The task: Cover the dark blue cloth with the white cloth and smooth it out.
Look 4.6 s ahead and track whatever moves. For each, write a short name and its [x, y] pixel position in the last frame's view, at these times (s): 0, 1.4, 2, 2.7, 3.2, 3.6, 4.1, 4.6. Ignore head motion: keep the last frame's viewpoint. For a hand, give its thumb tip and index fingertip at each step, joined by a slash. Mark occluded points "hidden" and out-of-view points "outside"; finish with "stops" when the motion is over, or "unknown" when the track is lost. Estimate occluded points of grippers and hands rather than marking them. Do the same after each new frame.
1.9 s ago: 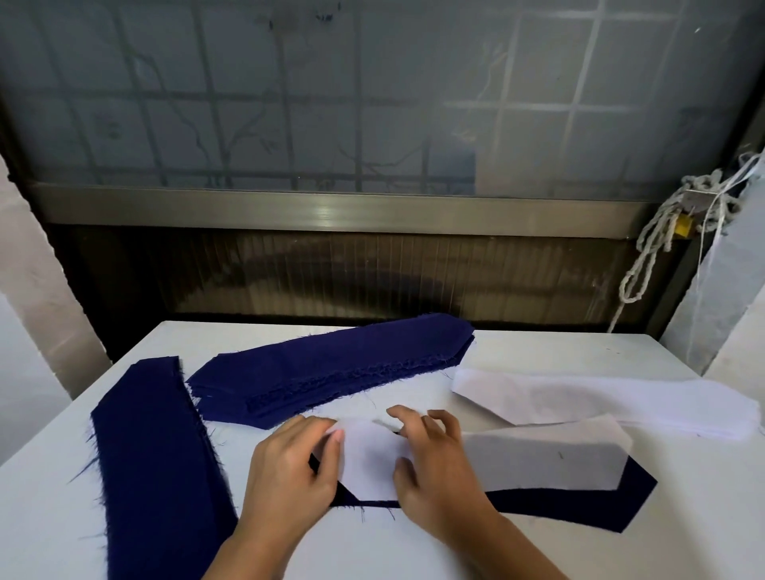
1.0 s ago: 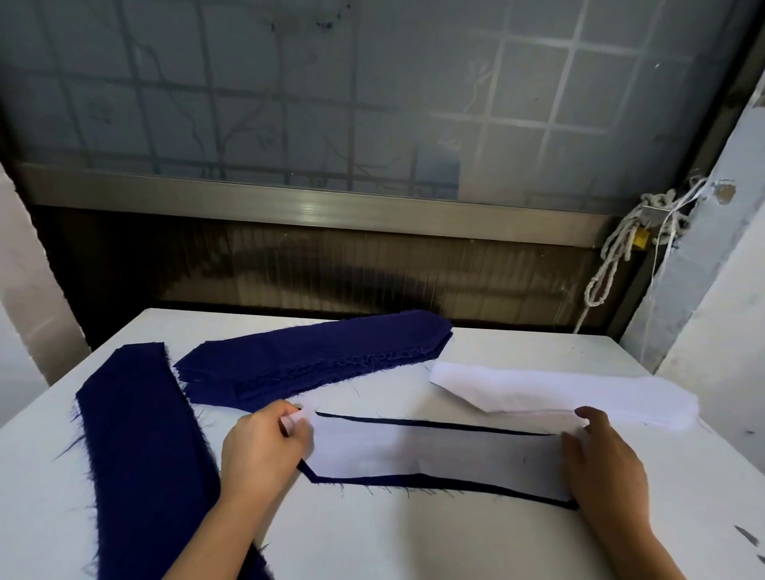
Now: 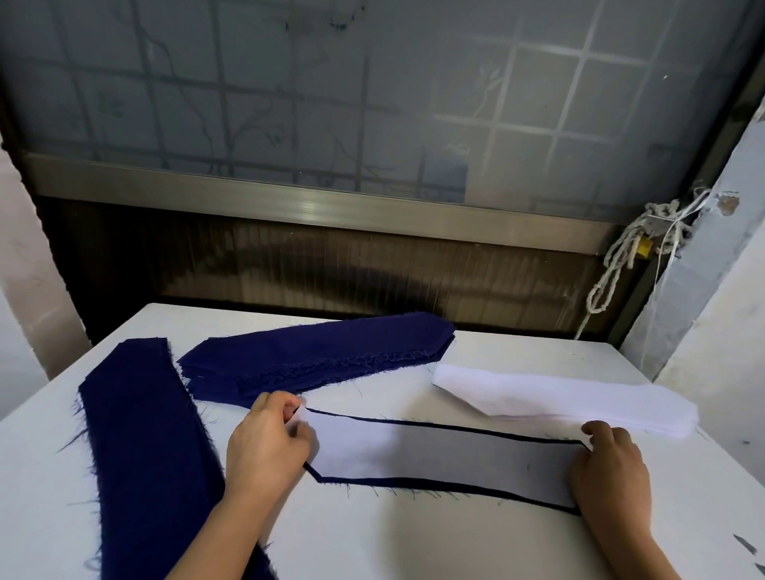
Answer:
white interfacing strip: [440, 457] [464, 482] [464, 482] [464, 482] [464, 482] [464, 482] hidden hidden
white interfacing strip: [564, 397] [573, 398] [538, 397] [445, 433] [440, 435] [448, 439] [447, 448] [444, 457]
left hand: [298, 420]/[301, 404] [301, 412]/[304, 394] [313, 397]/[318, 430] [318, 413]/[311, 431] [308, 403]/[305, 416] [299, 405]/[302, 413] [302, 405]/[304, 414] [300, 414]/[302, 431]
right hand: [596, 465]/[593, 438] [513, 371]/[504, 378] [425, 402]/[419, 412] [397, 427]/[377, 394] [575, 451]/[564, 413] [595, 436]/[612, 416] [595, 445]/[597, 432] [595, 453]/[590, 440]

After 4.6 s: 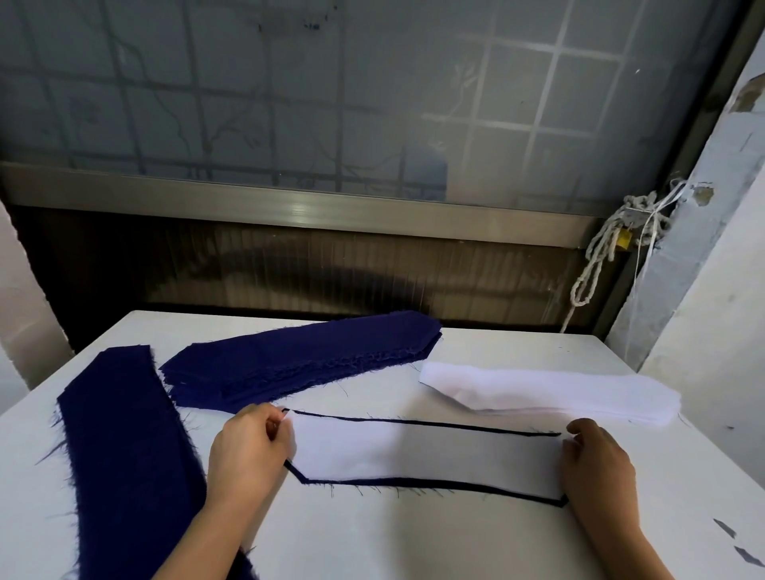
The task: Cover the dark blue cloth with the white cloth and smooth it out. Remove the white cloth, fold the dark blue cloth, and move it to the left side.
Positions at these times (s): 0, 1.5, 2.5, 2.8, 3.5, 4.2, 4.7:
dark blue cloth strip: [302, 352] [315, 345] [331, 360] [332, 355] [400, 404] [422, 447] [424, 448]
left hand: [284, 417]/[286, 434] [244, 368]/[243, 376] [279, 422]/[298, 408] [257, 419]/[271, 410] [246, 392]/[249, 372] [284, 410]/[281, 422] [272, 419]/[274, 424]
right hand: [578, 444]/[573, 432] [558, 445]/[564, 441] [466, 420]/[472, 389] [314, 434]/[293, 394] [557, 402]/[541, 388] [555, 445]/[555, 407] [594, 449]/[584, 418]

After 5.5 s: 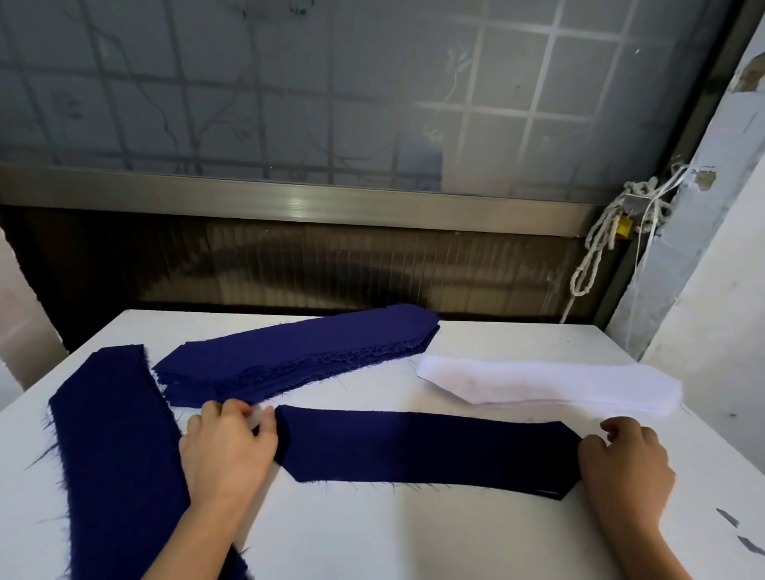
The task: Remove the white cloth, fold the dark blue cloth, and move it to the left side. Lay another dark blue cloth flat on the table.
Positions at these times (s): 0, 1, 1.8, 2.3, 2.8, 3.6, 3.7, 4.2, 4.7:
dark blue cloth strip: [426, 450] [345, 459] [46, 528] [102, 520] stops
dark blue cloth strip: [296, 346] [296, 346] [296, 346] [296, 346] [302, 346] [312, 345] [314, 344] [312, 343] [308, 356]
left hand: [264, 413]/[247, 419] [186, 390]/[207, 381] [132, 377]/[120, 361] [131, 375]/[127, 360] [199, 357]/[195, 361] [232, 361]/[231, 375] [235, 358]/[232, 362] [232, 354]/[211, 343] [292, 415]/[304, 412]
right hand: [599, 448]/[605, 431] [514, 443]/[501, 415] unknown

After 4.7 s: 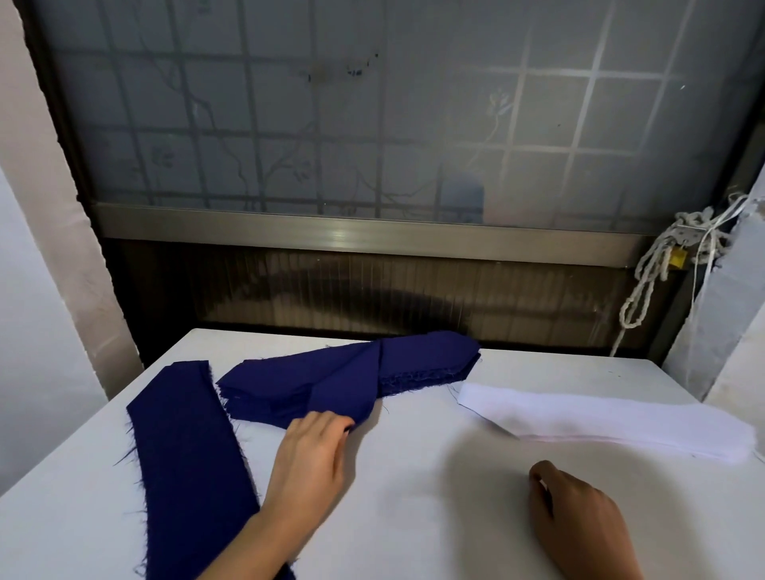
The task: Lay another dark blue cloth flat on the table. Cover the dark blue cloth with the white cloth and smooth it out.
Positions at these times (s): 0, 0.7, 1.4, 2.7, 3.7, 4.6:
dark blue cloth strip: [356, 378] [413, 396] [455, 436] [446, 479] stops
white interfacing strip: [604, 419] [604, 419] [604, 419] [601, 418] [595, 421] [459, 462]
left hand: [339, 433]/[350, 431] [341, 427]/[342, 426] [305, 406]/[304, 406] [315, 428]/[321, 438] [334, 421]/[330, 441] [335, 421]/[335, 425]
right hand: [530, 478]/[529, 476] [430, 465]/[408, 448] [635, 452]/[640, 422] [511, 400]/[511, 398] [490, 421]/[485, 422] [480, 468]/[466, 417]

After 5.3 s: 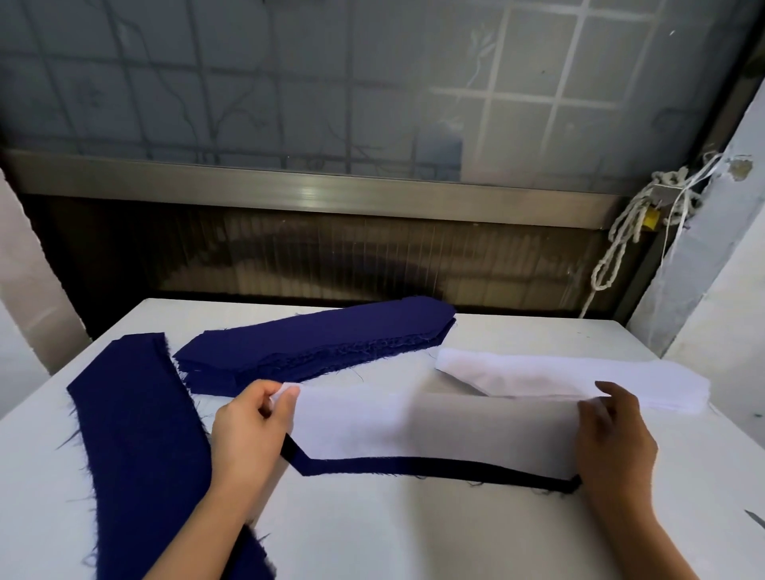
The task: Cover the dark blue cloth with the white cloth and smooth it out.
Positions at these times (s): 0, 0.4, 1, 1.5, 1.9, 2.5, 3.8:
white interfacing strip: [574, 375] [574, 375] [574, 375] [574, 375] [574, 375] [574, 379] [451, 424]
left hand: [292, 385]/[290, 400] [286, 403]/[288, 405] [284, 406]/[287, 401] [279, 412]/[283, 397] [278, 406]/[278, 395] [286, 405]/[290, 405] [324, 417]/[317, 437]
right hand: [588, 406]/[593, 385] [581, 434]/[571, 400] [593, 444]/[581, 403] [593, 440]/[580, 414] [547, 408]/[544, 394] [501, 368]/[499, 367] [340, 422]/[333, 407]

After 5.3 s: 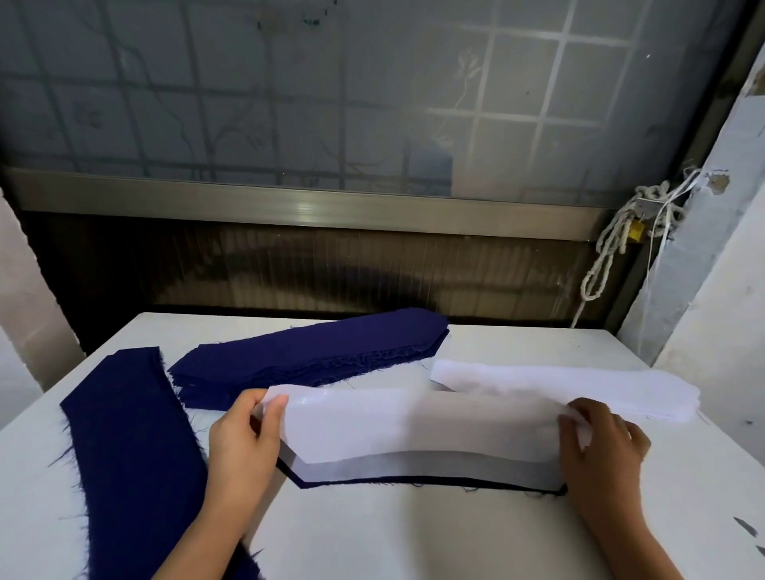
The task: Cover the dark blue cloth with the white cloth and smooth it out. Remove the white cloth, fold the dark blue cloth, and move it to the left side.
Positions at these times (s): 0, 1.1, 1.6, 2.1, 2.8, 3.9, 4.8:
white interfacing strip: [424, 422] [425, 451] stops
dark blue cloth strip: [310, 348] [310, 348] [324, 349] [322, 349] [310, 351] [378, 413] [425, 449]
left hand: [280, 397]/[282, 406] [255, 439]/[266, 417] [217, 355]/[202, 355] [251, 374]/[250, 375] [283, 376]/[278, 377] [250, 389]/[259, 393] [280, 407]/[276, 420]
right hand: [569, 426]/[571, 414] [589, 463]/[585, 434] [572, 452]/[576, 444] [569, 450]/[575, 448] [566, 450]/[574, 439] [486, 420]/[471, 406] [591, 438]/[586, 422]

